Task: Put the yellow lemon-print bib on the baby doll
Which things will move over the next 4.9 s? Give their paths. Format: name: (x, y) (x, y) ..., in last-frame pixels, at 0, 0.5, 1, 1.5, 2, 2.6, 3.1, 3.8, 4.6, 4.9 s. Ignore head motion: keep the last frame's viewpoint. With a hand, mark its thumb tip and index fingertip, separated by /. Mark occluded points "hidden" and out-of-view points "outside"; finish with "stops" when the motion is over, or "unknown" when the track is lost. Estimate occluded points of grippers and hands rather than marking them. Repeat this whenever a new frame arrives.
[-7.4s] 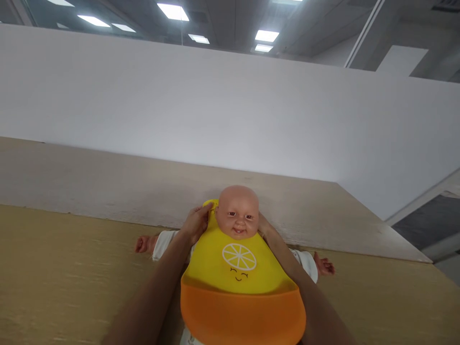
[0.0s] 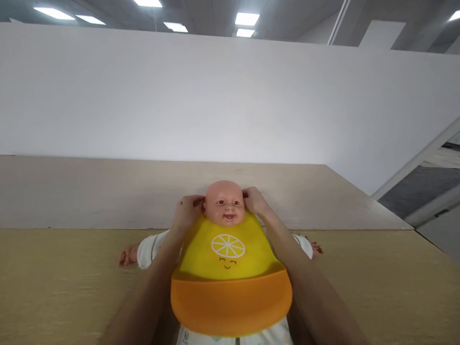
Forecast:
yellow lemon-print bib with orange pocket: (229, 267) (229, 265) (229, 262) (228, 254) (224, 250) (223, 245) (225, 257) stops
left hand: (202, 204)/(209, 207) (205, 208)/(211, 209) (204, 210)/(208, 210) (203, 207)/(198, 203) (201, 222)/(198, 213) (186, 234)/(189, 222) (173, 299)/(180, 270) (179, 285)/(180, 262) (149, 280)/(155, 254) (142, 268)/(158, 247)
right hand: (241, 202)/(238, 205) (241, 205)/(237, 207) (242, 208)/(236, 208) (242, 211)/(241, 213) (251, 225)/(252, 211) (264, 230)/(261, 218) (280, 275)/(274, 253) (278, 274)/(272, 256) (292, 270)/(286, 249) (298, 262)/(283, 245)

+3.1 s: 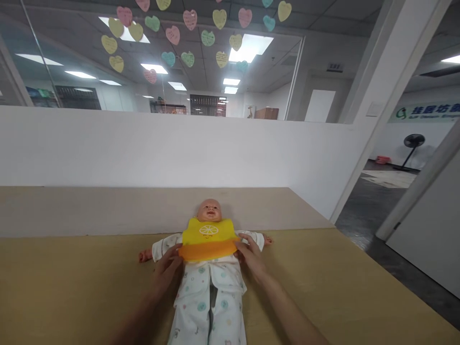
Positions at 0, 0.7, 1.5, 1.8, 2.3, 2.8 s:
left hand: (179, 258)/(182, 248) (183, 248)/(182, 243) (161, 259)/(165, 245) (156, 255)/(165, 243) (176, 226)/(175, 220) (197, 210)/(205, 213)
right hand: (236, 242)/(238, 237) (236, 242)/(236, 239) (251, 250)/(248, 239) (257, 247)/(249, 239) (245, 224)/(243, 220) (226, 211)/(221, 212)

